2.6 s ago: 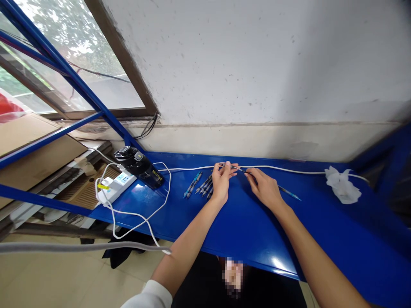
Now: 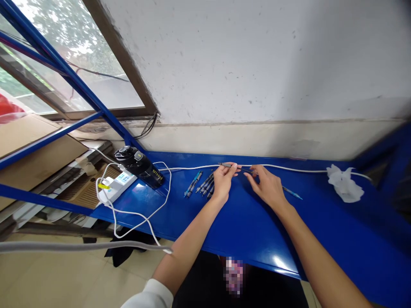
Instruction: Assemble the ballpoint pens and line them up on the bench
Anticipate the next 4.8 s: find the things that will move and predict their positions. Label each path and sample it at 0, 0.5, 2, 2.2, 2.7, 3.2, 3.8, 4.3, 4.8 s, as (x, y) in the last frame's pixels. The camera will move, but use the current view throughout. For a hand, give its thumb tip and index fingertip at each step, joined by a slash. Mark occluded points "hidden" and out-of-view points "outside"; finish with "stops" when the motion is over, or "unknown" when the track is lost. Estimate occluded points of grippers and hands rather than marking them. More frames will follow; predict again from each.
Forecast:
gray ballpoint pen: (236, 168) (240, 171) (245, 174) stops
left hand: (238, 164)/(236, 165) (242, 166)/(242, 168) (252, 174)/(249, 172) (248, 170)/(248, 167) (246, 170)/(243, 167) stops

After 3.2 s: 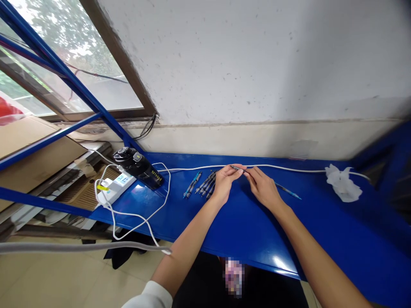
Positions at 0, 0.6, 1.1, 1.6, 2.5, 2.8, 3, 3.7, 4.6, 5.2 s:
gray ballpoint pen: (244, 171) (244, 172) (244, 172) (244, 172) (244, 171) (244, 172) (244, 172) (245, 172) (268, 169) (280, 177)
left hand: (243, 170)/(243, 166) (243, 170)/(242, 166) (244, 171)/(242, 166) (243, 169)/(243, 165) (243, 170)/(242, 164) (243, 168)/(242, 167) (243, 169)/(242, 168) (242, 168)/(241, 166) (232, 162)/(236, 166) (230, 161)/(234, 167)
right hand: (246, 176)/(243, 174) (245, 176)/(245, 175) (245, 175)/(245, 175) (246, 175)/(244, 176) (245, 175)/(246, 176) (245, 176)/(245, 176) (246, 176)/(243, 176) (245, 172)/(244, 179) (278, 156)/(276, 167) (297, 166)/(293, 178)

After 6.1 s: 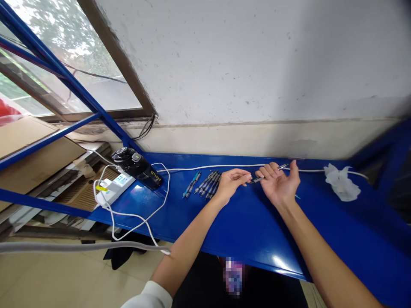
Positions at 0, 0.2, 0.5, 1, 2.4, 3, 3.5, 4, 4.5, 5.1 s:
gray ballpoint pen: (268, 175) (269, 173) (262, 171) (241, 175) (231, 173) stops
light blue ballpoint pen: (297, 197) (297, 197) (297, 197) (297, 197) (270, 175) (275, 169) (275, 170) (284, 169) (282, 173) (266, 178)
left hand: (253, 177)/(251, 175) (255, 179)/(252, 176) (245, 170)/(242, 169) (238, 165)/(233, 163) outside unknown
right hand: (295, 158)/(283, 176) (289, 159)/(280, 176) (277, 162)/(270, 173) (241, 178)/(238, 176) (267, 179)/(271, 181) (269, 176)/(268, 175) (268, 176)/(267, 175) (269, 175)/(272, 172) (271, 175)/(265, 175) (260, 183)/(264, 188)

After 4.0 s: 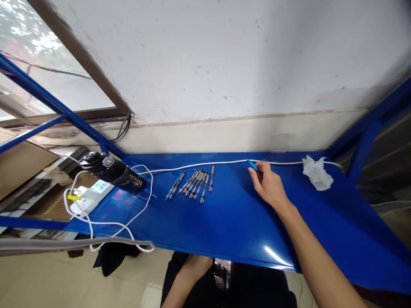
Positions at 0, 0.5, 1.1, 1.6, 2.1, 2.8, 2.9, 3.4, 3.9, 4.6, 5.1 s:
light blue ballpoint pen: (254, 167) (250, 171) (236, 177) (225, 174) (225, 175) (226, 173) (226, 173) (227, 172) (226, 171) (224, 171) (216, 166)
left hand: (214, 254)/(223, 252) (249, 251)/(260, 257) (239, 174)/(245, 173) (234, 170)/(238, 172) (232, 169)/(235, 172) (236, 171)/(232, 173) (235, 170)/(232, 173) (235, 171)/(231, 174) (235, 170)/(230, 174) (232, 168)/(226, 175) (219, 161)/(220, 165)
right hand: (249, 171)/(253, 168) (251, 171)/(247, 171) (241, 179)/(245, 183) (238, 181)/(236, 182) (237, 182)/(236, 182) (239, 181)/(237, 178) (240, 180)/(236, 178) (240, 179)/(238, 178) (240, 179)/(237, 176) (240, 179)/(241, 176) (243, 175)/(241, 173)

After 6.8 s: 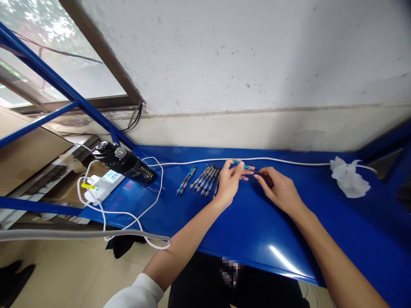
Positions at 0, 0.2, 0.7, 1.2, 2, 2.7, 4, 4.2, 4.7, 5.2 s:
light blue ballpoint pen: (248, 168) (252, 170) (255, 172) (256, 173) (256, 172) (255, 172) (255, 172) (255, 172) (254, 171) (252, 170)
left hand: (245, 161)/(243, 164) (253, 166)/(251, 168) (257, 171)/(255, 169) (258, 172)/(256, 170) (257, 172)/(255, 170) (256, 171)/(254, 170) (255, 170)/(254, 169) (254, 171)/(254, 169) (252, 168)/(250, 167) (252, 168)/(251, 169)

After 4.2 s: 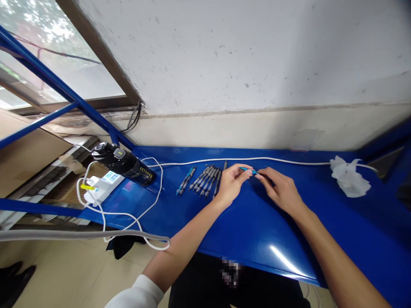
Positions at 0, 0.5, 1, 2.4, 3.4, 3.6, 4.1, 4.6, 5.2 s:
light blue ballpoint pen: (254, 172) (254, 171) (252, 170) (307, 180) (284, 156) (260, 165) (226, 179) hidden hidden
left hand: (254, 171)/(253, 169) (252, 168)/(250, 167) (251, 168)/(250, 169) (237, 159)/(241, 164) (219, 151)/(224, 155) (207, 153)/(211, 154) (198, 184)/(198, 171) (206, 190)/(208, 174) (204, 187)/(204, 171)
right hand: (259, 179)/(255, 176) (257, 178)/(259, 172) (260, 175)/(258, 177) (335, 167)/(328, 180) (303, 156)/(286, 156) (270, 172)/(258, 166) (228, 193)/(225, 180) (220, 191)/(221, 171) (224, 191)/(217, 174)

